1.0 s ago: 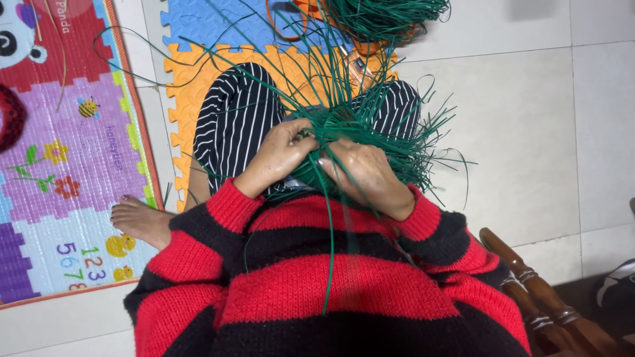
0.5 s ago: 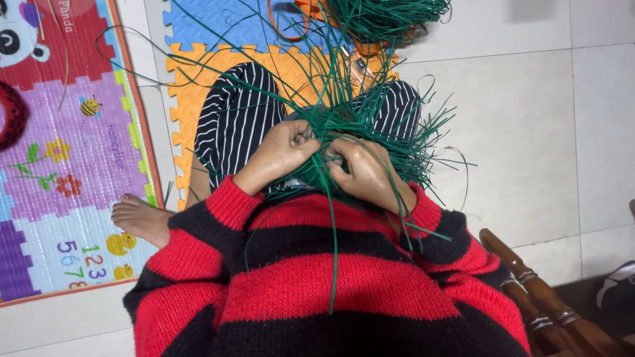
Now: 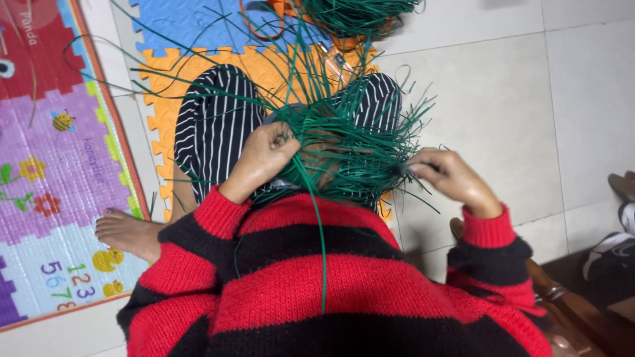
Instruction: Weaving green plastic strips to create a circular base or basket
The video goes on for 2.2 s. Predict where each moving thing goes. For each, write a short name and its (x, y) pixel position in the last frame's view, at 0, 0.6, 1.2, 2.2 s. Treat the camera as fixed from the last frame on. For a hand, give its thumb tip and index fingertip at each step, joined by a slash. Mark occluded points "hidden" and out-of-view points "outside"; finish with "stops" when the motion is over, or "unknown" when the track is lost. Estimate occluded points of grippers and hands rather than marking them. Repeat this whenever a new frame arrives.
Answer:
right hand: (413, 169)/(406, 171) (449, 171)/(443, 173) (393, 210)/(400, 208) (293, 193)/(288, 190)

